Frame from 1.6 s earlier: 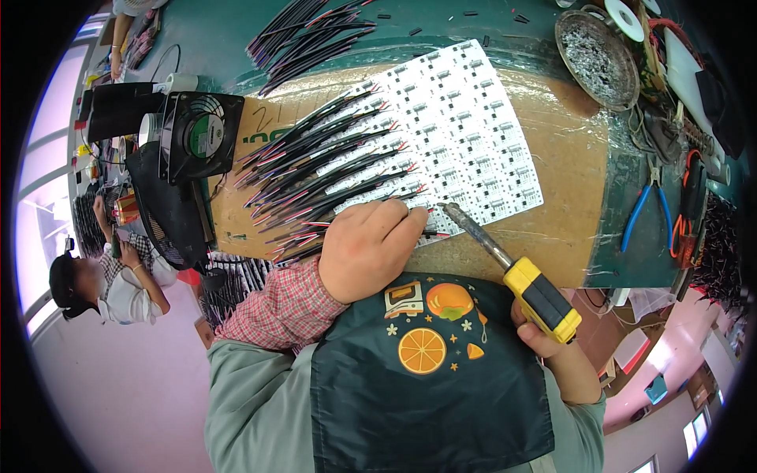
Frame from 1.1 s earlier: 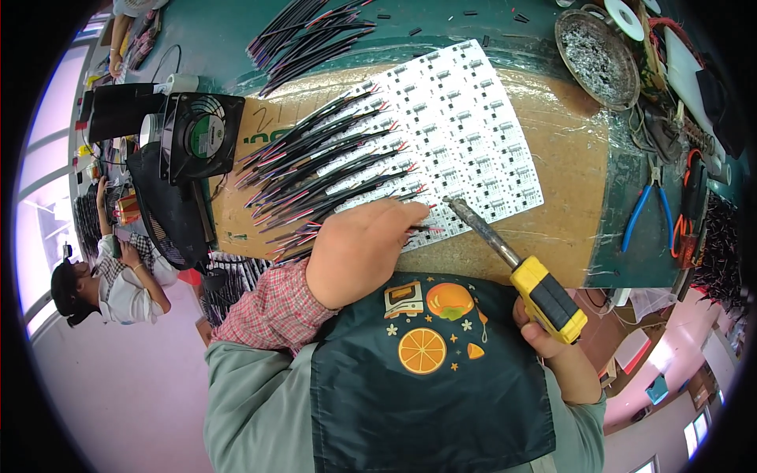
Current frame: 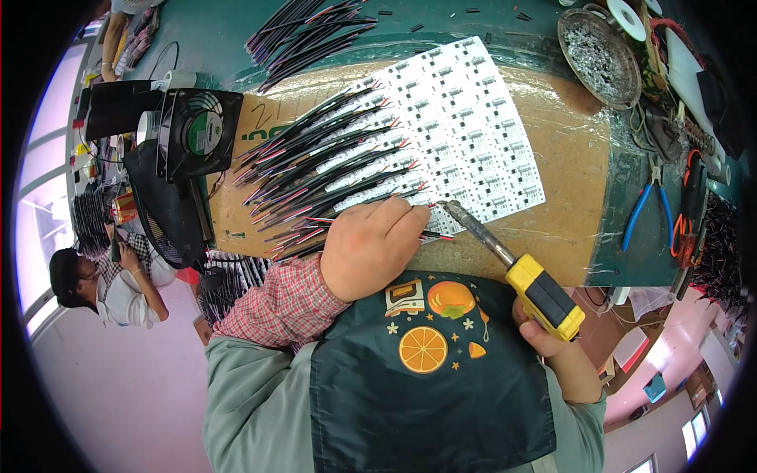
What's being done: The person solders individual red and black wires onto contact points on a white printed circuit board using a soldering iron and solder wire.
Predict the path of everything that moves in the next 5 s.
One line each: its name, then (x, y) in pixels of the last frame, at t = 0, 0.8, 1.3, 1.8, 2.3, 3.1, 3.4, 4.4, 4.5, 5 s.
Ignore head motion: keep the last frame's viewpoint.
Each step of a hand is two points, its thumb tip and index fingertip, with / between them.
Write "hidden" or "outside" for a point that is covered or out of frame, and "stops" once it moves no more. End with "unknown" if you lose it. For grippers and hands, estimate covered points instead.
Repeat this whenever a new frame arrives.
yellow soldering gun: (526, 277) (525, 277) (529, 281) (528, 282) (528, 282) (539, 288) (529, 292) stops
red-tipped black wire: (388, 234) (384, 232) (382, 229) (381, 228) (381, 229) (380, 240) (365, 248) stops
left hand: (404, 237)/(423, 213) (412, 235)/(425, 217) (402, 230)/(422, 215) (398, 228)/(424, 214) (398, 230)/(424, 216) (411, 254)/(432, 233) (416, 244)/(424, 235) stops
right hand: (513, 329)/(513, 294) (512, 329)/(515, 301) (515, 333)/(516, 311) (517, 332)/(516, 300) (516, 332)/(516, 308) (520, 336)/(527, 330) (518, 340)/(516, 305) stops

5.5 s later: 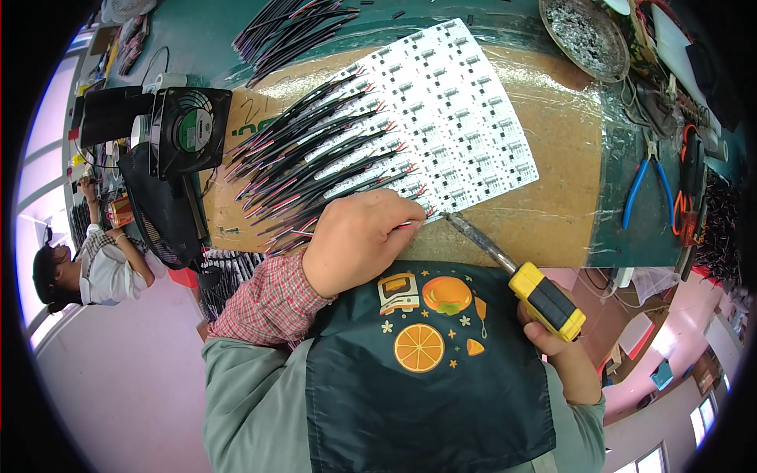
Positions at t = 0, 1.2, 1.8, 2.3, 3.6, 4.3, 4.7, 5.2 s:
yellow soldering gun: (528, 281) (581, 175) (577, 179) (582, 175) (579, 171) (574, 169) (569, 169) (526, 125)
bunch of purple-tipped black wires: (299, 37) (299, 37) (299, 37) (309, 27) hidden (299, 33) (293, 38) (321, 83)
red-tipped black wire: (357, 229) (320, 9) outside outside stops
left hand: (413, 225)/(418, 218) (340, 9)/(341, 6) outside (297, 52)/(300, 32) (310, 33)/(305, 34) (315, 41)/(311, 33) (312, 41)/(308, 35) (332, 82)/(351, 54)
right hand: (519, 332)/(519, 297) (571, 240)/(551, 184) (565, 243)/(548, 188) (570, 241)/(549, 185) (566, 238)/(548, 180) (563, 239)/(546, 182) (557, 237)/(544, 183) (513, 216)/(513, 171)

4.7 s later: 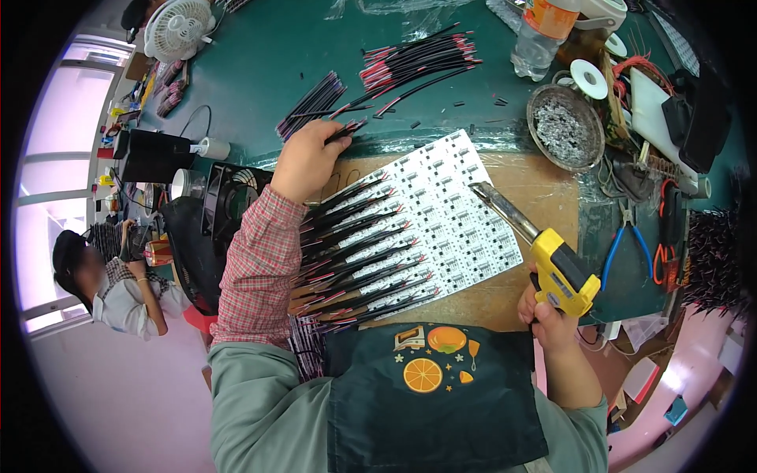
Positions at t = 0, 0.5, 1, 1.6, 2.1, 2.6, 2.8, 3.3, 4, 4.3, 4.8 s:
yellow soldering gun: (549, 250) (513, 219) (473, 203) (465, 201) (473, 203) (474, 209) (472, 208) (468, 206) (485, 207) (484, 224) (481, 227)
bunch of purple-tipped black wires: (331, 141) (358, 191) (362, 197) (361, 200) (361, 199) (355, 193) (353, 193) (354, 195) (354, 194) (349, 209) (354, 219)
left hand: (344, 140)/(341, 131) (362, 182)/(378, 160) (368, 197)/(386, 175) (368, 198)/(385, 175) (368, 198)/(386, 176) (367, 190)/(384, 177) (365, 192)/(385, 176) (368, 192)/(386, 177) (364, 191)/(380, 173) (357, 201)/(382, 170) (367, 212)/(391, 189)
right hand: (537, 306)/(531, 261) (500, 293)/(502, 257) (471, 268)/(481, 259) (469, 263)/(471, 248) (472, 267)/(476, 250) (477, 269)/(477, 234) (474, 269)/(475, 248) (473, 268)/(474, 251) (485, 281)/(486, 258) (483, 296)/(480, 266) (480, 295)/(482, 273)

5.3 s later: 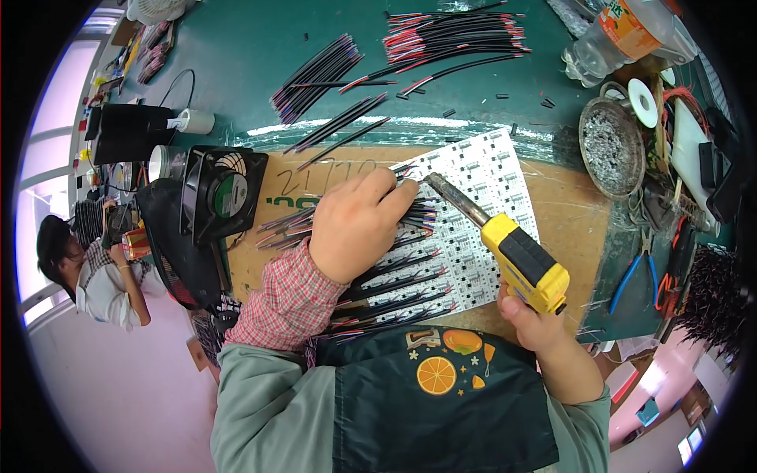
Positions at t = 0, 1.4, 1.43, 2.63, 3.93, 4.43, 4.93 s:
yellow soldering gun: (504, 236) (511, 241) (511, 241) (519, 244) hidden (703, 326) (526, 269)
bunch of purple-tipped black wires: (364, 216) (364, 217) (365, 216) (364, 218) (368, 229) (377, 235) (369, 235)
left hand: (382, 209)/(411, 187) (385, 207)/(410, 188) (385, 207)/(410, 189) (388, 209)/(410, 191) (398, 227)/(414, 212) (401, 230)/(422, 212) (397, 232)/(420, 209)

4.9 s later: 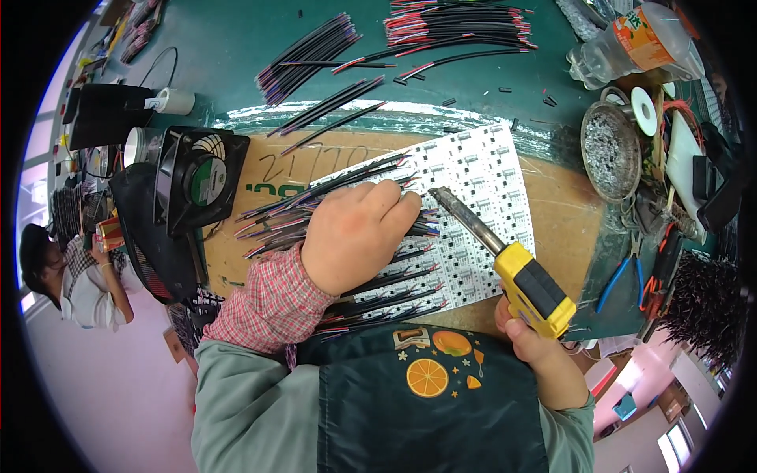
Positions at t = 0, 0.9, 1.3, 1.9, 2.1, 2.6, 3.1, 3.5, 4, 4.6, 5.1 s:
yellow soldering gun: (517, 266) (527, 270) (517, 271) (536, 276) (538, 283) (514, 290) stops
bunch of purple-tipped black wires: (357, 227) (358, 229) (356, 229) (358, 239) (357, 241) (359, 244) (361, 245) stops
left hand: (386, 224)/(413, 201) (389, 225)/(413, 203) (396, 222)/(411, 204) (394, 228)/(422, 200) (387, 233)/(424, 200) (393, 242)/(419, 218) (396, 242)/(417, 215) (398, 241)/(418, 217) (396, 243)/(419, 218) (399, 243)/(420, 221) (402, 249)/(418, 223)
right hand: (498, 324)/(500, 302) (510, 334)/(506, 281) (503, 333)/(500, 289) (520, 335)/(515, 325) (516, 342)/(513, 334) (491, 347)/(497, 336) (491, 344)/(497, 332) (494, 343)/(498, 329) (492, 343)/(498, 332) stops

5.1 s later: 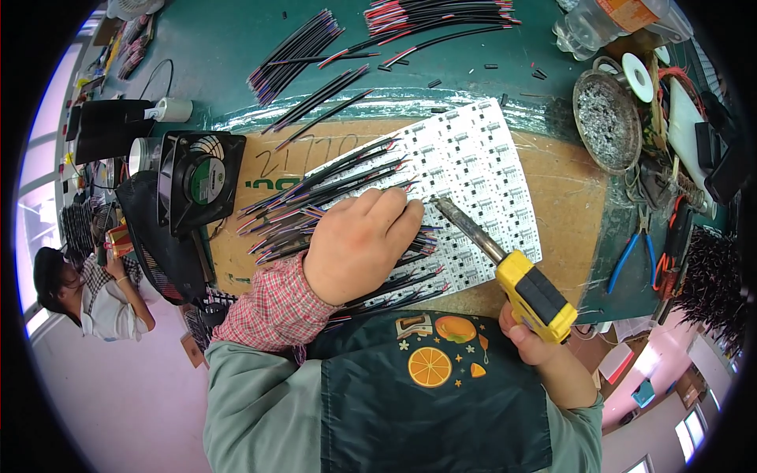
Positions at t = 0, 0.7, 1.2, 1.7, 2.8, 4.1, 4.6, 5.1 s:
yellow soldering gun: (518, 274) (533, 284) (518, 287) (513, 284) (514, 289) (518, 297) (516, 297) (523, 303)
bunch of purple-tipped black wires: (360, 236) (362, 280) (366, 252) (367, 252) hidden (373, 268) stops
left hand: (400, 233)/(414, 206) (376, 255)/(419, 227) (394, 249)/(421, 222) (394, 250)/(420, 223) unknown
right hand: (500, 332)/(504, 320) (510, 340)/(512, 324) (501, 341)/(507, 330) (500, 338)/(505, 319) (502, 339)/(508, 326) (505, 349)/(510, 335) (505, 348)/(509, 335) (508, 354)/(512, 341)

